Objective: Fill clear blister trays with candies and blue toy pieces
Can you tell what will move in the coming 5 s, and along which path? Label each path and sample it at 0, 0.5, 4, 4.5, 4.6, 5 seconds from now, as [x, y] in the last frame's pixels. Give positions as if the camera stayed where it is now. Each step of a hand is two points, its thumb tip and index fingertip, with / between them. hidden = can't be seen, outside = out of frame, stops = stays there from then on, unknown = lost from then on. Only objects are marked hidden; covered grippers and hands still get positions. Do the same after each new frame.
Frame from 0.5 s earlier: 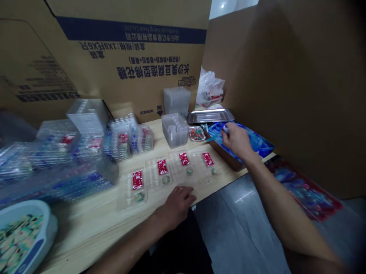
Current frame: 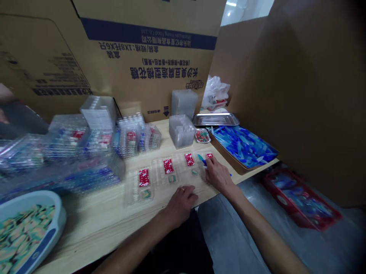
blue toy piece: hidden [180, 156] hidden hidden [180, 164] [180, 164]
right hand: [209, 168]/[206, 164] [181, 159]/[181, 154] unknown

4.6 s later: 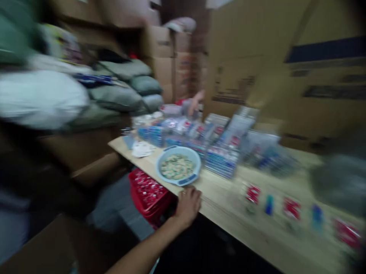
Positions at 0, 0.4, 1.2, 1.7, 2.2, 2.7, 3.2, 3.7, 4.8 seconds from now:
clear blister tray with red candy packet: [248, 199] [248, 199] [248, 199] [248, 199] [248, 199] [251, 193] [245, 199] [243, 197] [244, 206]
clear blister tray with red candy packet: [285, 213] [285, 213] [285, 213] [285, 213] [285, 213] [285, 213] [285, 213] [286, 208] [244, 199]
clear blister tray with red candy packet: hidden outside outside outside outside outside outside [362, 234] [292, 208]
blue toy piece: hidden outside outside outside outside outside outside [338, 219] [278, 201]
blue toy piece: [269, 205] [269, 205] [269, 205] [269, 205] [269, 205] [269, 205] [269, 205] [270, 201] [234, 188]
blue toy piece: hidden hidden [241, 182] [245, 185] [245, 185] [244, 182] [238, 189] [233, 192] hidden
left hand: [198, 199]/[201, 194] [199, 196]/[202, 191] [234, 203]/[239, 192] [207, 164]/[211, 153] unknown

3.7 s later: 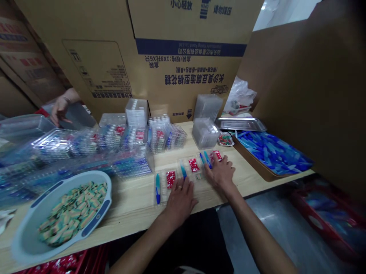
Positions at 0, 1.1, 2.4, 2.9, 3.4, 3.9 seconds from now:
clear blister tray with red candy packet: [192, 170] [169, 185] [190, 161] [189, 168] [196, 170] [191, 166]
clear blister tray with red candy packet: [215, 161] [192, 169] hidden hidden hidden hidden
blue toy piece: [208, 159] [185, 170] hidden hidden hidden hidden
blue toy piece: [184, 172] [160, 182] [182, 160] [182, 165] [187, 170] [183, 164]
left hand: [196, 200]/[193, 184] [180, 205]/[172, 186] [204, 178]/[195, 160] [181, 168]/[176, 163] [190, 178]/[176, 165] [190, 190]/[184, 166]
right hand: [208, 163]/[216, 153] [181, 178]/[190, 162] [195, 163]/[192, 157] [193, 163]/[195, 156] [201, 169]/[201, 161] [199, 181]/[199, 166]

